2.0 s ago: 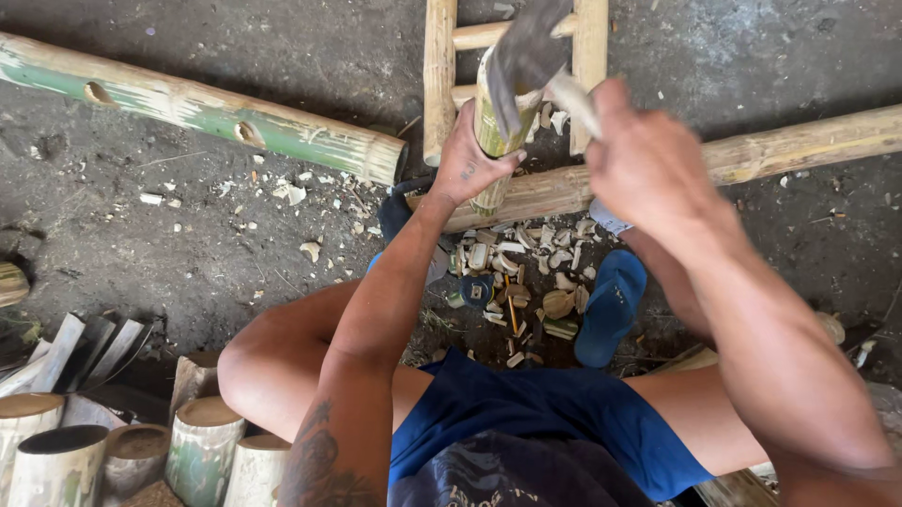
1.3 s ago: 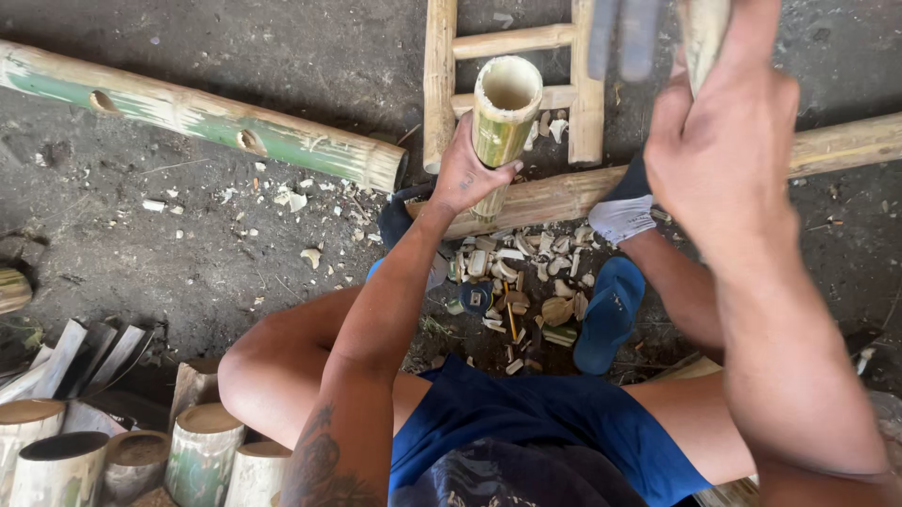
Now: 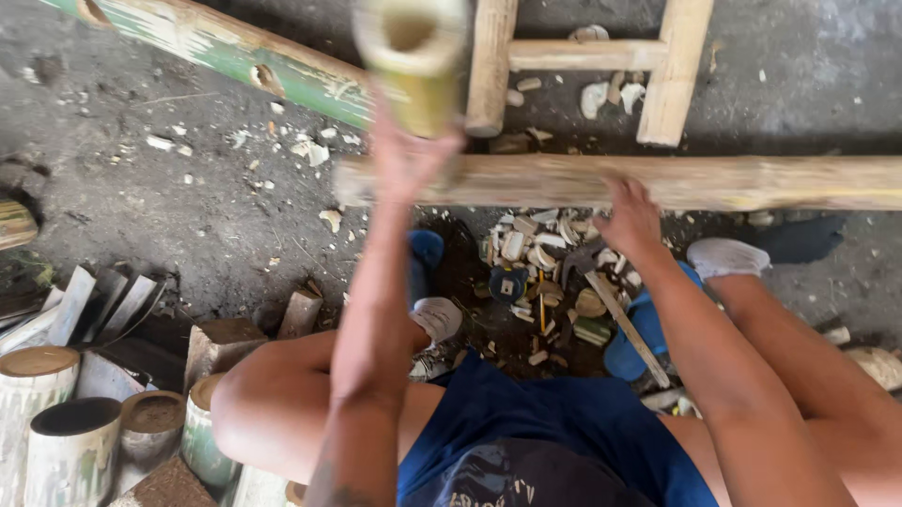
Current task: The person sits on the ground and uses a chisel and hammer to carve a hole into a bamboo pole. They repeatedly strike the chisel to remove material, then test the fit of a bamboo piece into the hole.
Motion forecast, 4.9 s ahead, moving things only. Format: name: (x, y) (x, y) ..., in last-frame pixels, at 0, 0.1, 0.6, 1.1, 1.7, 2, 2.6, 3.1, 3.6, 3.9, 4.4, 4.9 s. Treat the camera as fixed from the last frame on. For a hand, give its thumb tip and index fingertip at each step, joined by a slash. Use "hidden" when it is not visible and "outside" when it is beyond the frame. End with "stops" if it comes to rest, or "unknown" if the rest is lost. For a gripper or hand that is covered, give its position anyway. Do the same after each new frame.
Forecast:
yellow-green bamboo post: (416, 87) (303, 69) (200, 85) (198, 139) (142, 133) stops
long pale bamboo pole: (662, 183) (624, 182) (571, 198) (538, 210) (544, 209) (518, 211) stops
ladder-shaped bamboo frame: (589, 28) (589, 28) (589, 28) (589, 28) (589, 28) (589, 28) (589, 28) (589, 28) (589, 28) (589, 28) (589, 28) outside
yellow pencil: (541, 307) (541, 307) (541, 307) (541, 307) (541, 307) (540, 327) (544, 243) (513, 187) (521, 193) (521, 191) (543, 189) (591, 134)
left hand: (460, 133)/(404, 65) (346, 84)/(255, 55) (517, 233)/(540, 165) (475, 232)/(499, 172) (484, 237)/(485, 189) (478, 255)/(475, 221) (447, 213)/(450, 172) (453, 227)/(453, 167) (457, 228)/(457, 168) (456, 225)/(456, 165) (496, 150)/(476, 117) (510, 106)/(502, 109)
right hand: (595, 221)/(609, 178) (586, 220)/(595, 172) (610, 217)/(602, 178) (568, 235)/(566, 173) (550, 299)/(562, 300) (542, 293)/(560, 296) (539, 214)/(542, 205) (489, 178)/(493, 178) (492, 189)/(496, 193) (494, 189)/(500, 194) (521, 161)/(514, 164) (584, 109)/(565, 117)

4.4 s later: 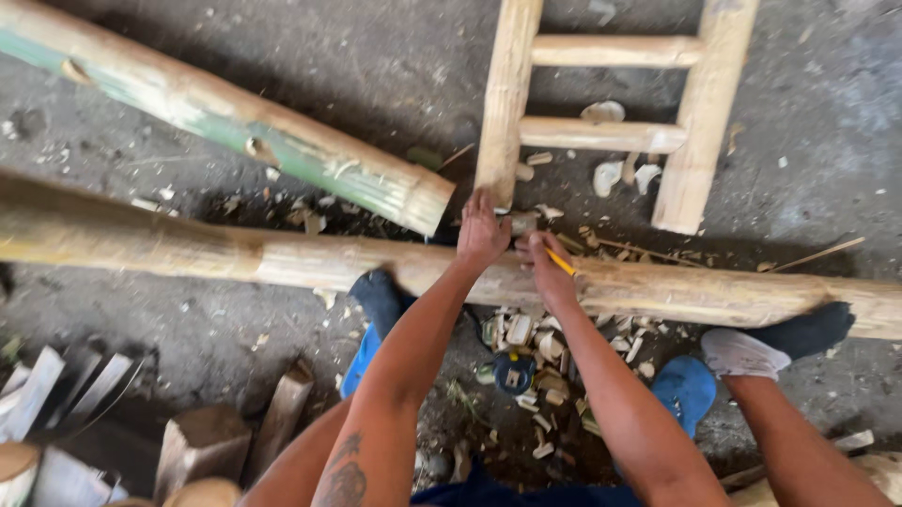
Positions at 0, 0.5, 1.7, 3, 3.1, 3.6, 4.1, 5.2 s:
ladder-shaped bamboo frame: (615, 52) (614, 46) (750, 238) (720, 324) (722, 323) (712, 306) (720, 308) (723, 285)
yellow pencil: (558, 261) (608, 207) (680, 290) (535, 294) (534, 294) (531, 289) stops
left hand: (509, 218)/(489, 183) (526, 175)/(515, 173) (576, 290)/(508, 184) (566, 337)/(545, 218) (566, 329)/(546, 214) (562, 320)/(539, 205) (565, 320)/(542, 205) (556, 300)/(521, 197)
right hand: (537, 235)/(528, 234) (606, 183)/(583, 185) (663, 272)/(656, 262) (501, 287)/(517, 251) (502, 288)/(518, 252) (505, 283)/(521, 251) (508, 282)/(522, 250) (514, 280)/(525, 258)

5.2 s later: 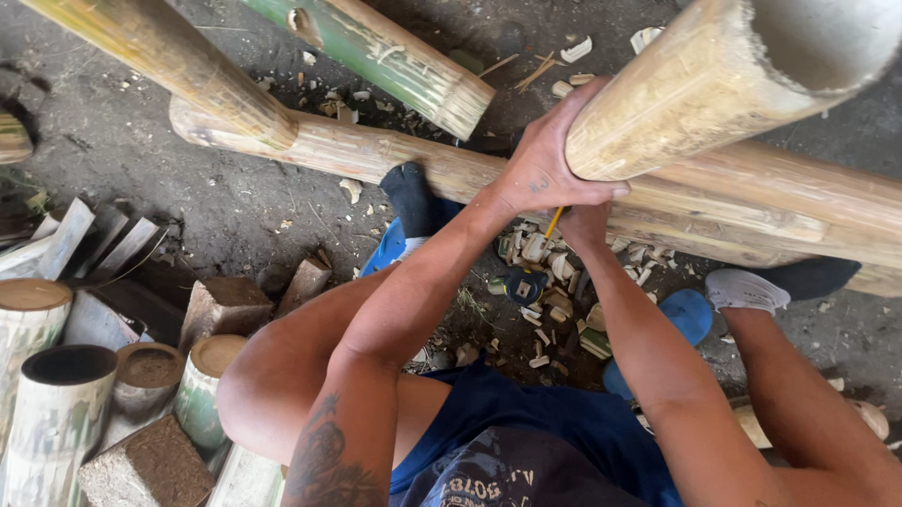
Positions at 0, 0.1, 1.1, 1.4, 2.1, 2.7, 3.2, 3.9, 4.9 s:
ladder-shaped bamboo frame: (789, 187) (791, 187) (815, 220) (826, 228) (822, 223) (816, 190) (766, 138) (813, 98) (831, 172)
yellow pencil: (554, 221) (552, 224) (512, 240) (512, 234) (592, 227) (599, 218) hidden hidden (670, 243)
left hand: (618, 190)/(604, 80) (619, 191)/(605, 80) (621, 209)/(607, 99) (618, 213)/(605, 108) (620, 211)/(604, 102) (625, 187)/(602, 75) (622, 161)/(596, 51) (628, 112)/(598, 27) (645, 164)/(623, 95)
right hand: (549, 202)/(564, 182) (548, 199)/(567, 178) (509, 234)/(517, 215) (510, 228)/(513, 223) (572, 219)/(571, 236) (584, 202)/(581, 209) (571, 125)/(571, 119) (551, 136)/(546, 138) (673, 227)/(662, 230)

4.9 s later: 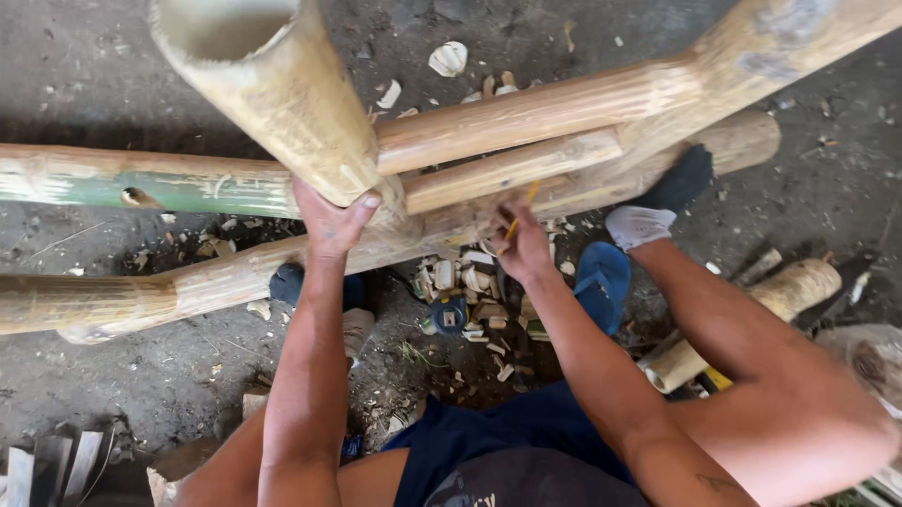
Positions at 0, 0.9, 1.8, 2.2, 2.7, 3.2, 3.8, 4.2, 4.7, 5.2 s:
ladder-shaped bamboo frame: (536, 113) (483, 145) (453, 134) (456, 136) (468, 133) (462, 137) (460, 138) (463, 149) (465, 159) (468, 171)
yellow pencil: (520, 213) (566, 249) (612, 194) (612, 197) (608, 198) (602, 196) (605, 185) (618, 197) (577, 234) (591, 233)
left hand: (374, 192)/(342, 142) (533, 201)/(533, 139) (523, 210)/(535, 146) (528, 213)/(540, 150) (557, 210)/(556, 144) (602, 197)/(585, 147) (603, 194)/(586, 150) (592, 203)/(586, 147) (594, 196)/(585, 155) (585, 188)/(581, 165)
right hand: (514, 199)/(507, 206) (576, 221)/(547, 225) (600, 206)/(601, 165) (597, 208)/(598, 167) (596, 207)/(599, 172) (592, 204)/(594, 171) (593, 203)/(597, 168) (606, 201)/(611, 175) (571, 243)/(578, 217) (587, 222)/(586, 203)

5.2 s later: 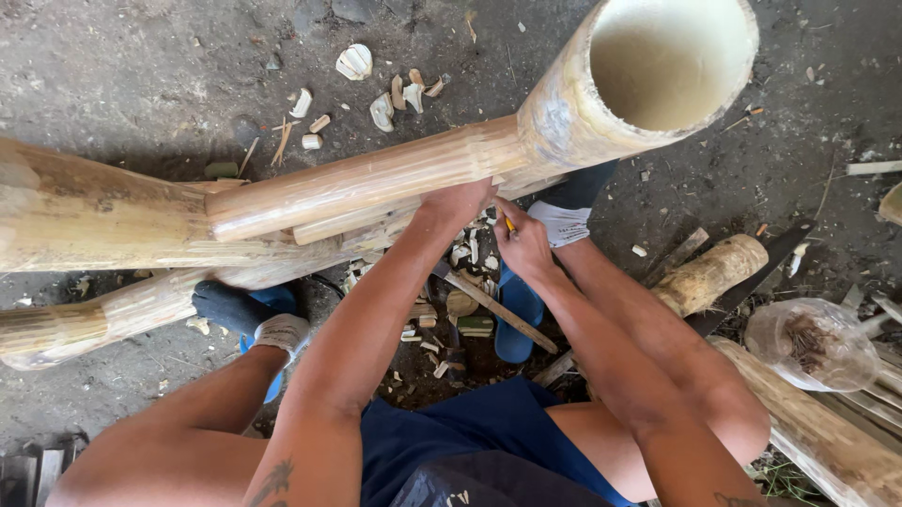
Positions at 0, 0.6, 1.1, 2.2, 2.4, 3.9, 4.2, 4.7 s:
ladder-shaped bamboo frame: (366, 180) (366, 176) (360, 161) (329, 78) (331, 70) (230, 13) (313, 14) (266, 81)
yellow pencil: (509, 224) (562, 178) (505, 231) (461, 125) (471, 108) (413, 181) (434, 171) (426, 242)
left hand: (490, 180)/(483, 157) (492, 181)/(484, 160) (483, 189)/(469, 167) (476, 155)/(473, 104) (476, 159)/(466, 104) (358, 147)/(349, 90) (398, 138)/(407, 92) (326, 192)/(324, 170)
right hand: (503, 213)/(500, 193) (548, 179)/(538, 182) (495, 221)/(494, 205) (495, 77)/(493, 82) (486, 92)/(482, 93) (400, 196)/(404, 179) (413, 136)/(414, 137) (402, 226)/(400, 225)

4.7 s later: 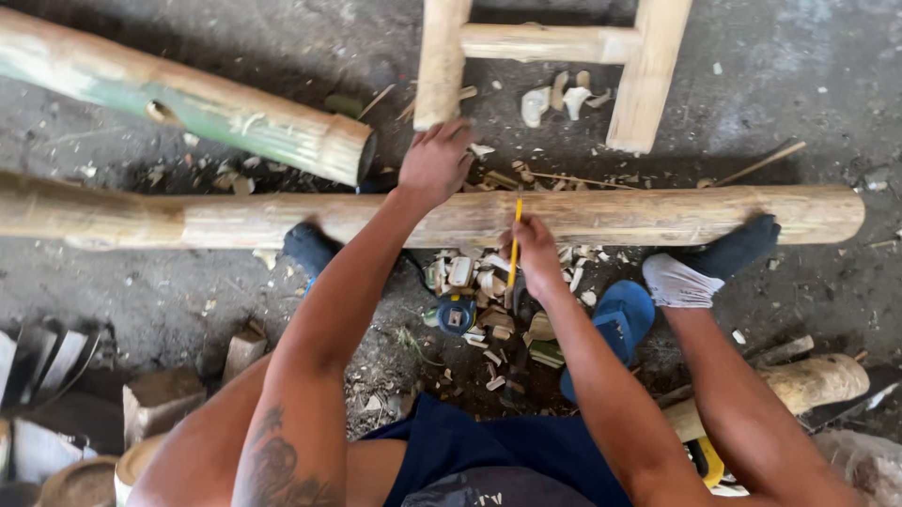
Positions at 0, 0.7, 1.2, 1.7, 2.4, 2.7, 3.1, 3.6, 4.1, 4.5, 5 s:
claw hammer with wooden handle: (519, 292) (519, 292) (519, 292) (563, 300) (570, 264) (566, 257) (518, 234) (372, 226) (351, 234) (235, 205) (103, 205)
yellow-green bamboo post: (77, 214) (28, 196) (53, 215) stops
long pale bamboo pole: (486, 218) (462, 218) (488, 220) (484, 212) stops
yellow pencil: (514, 246) (413, 278) stops
chisel with wooden handle: hidden (440, 167) (453, 161) (458, 166) (409, 200) (410, 194) (442, 208) (408, 196) (393, 204) (399, 192) (412, 181)
left hand: (464, 162)/(473, 139) (428, 251)/(428, 184) (457, 182)/(448, 147) (469, 175)/(459, 141) (420, 179)/(406, 175) (421, 174)/(410, 170) (473, 201)/(463, 183) (436, 175)/(430, 167) (417, 173)/(411, 162) (430, 180)/(422, 169) (442, 172)/(433, 162)
right hand: (516, 226)/(508, 223) (496, 254)/(488, 192) (532, 254)/(526, 197) (559, 303)/(568, 288) (559, 269)/(560, 257) (553, 268)/(553, 259) (517, 253)/(521, 229) (417, 234)/(425, 217) (401, 244)/(398, 214) (273, 216)/(292, 197) (161, 221)/(145, 188)

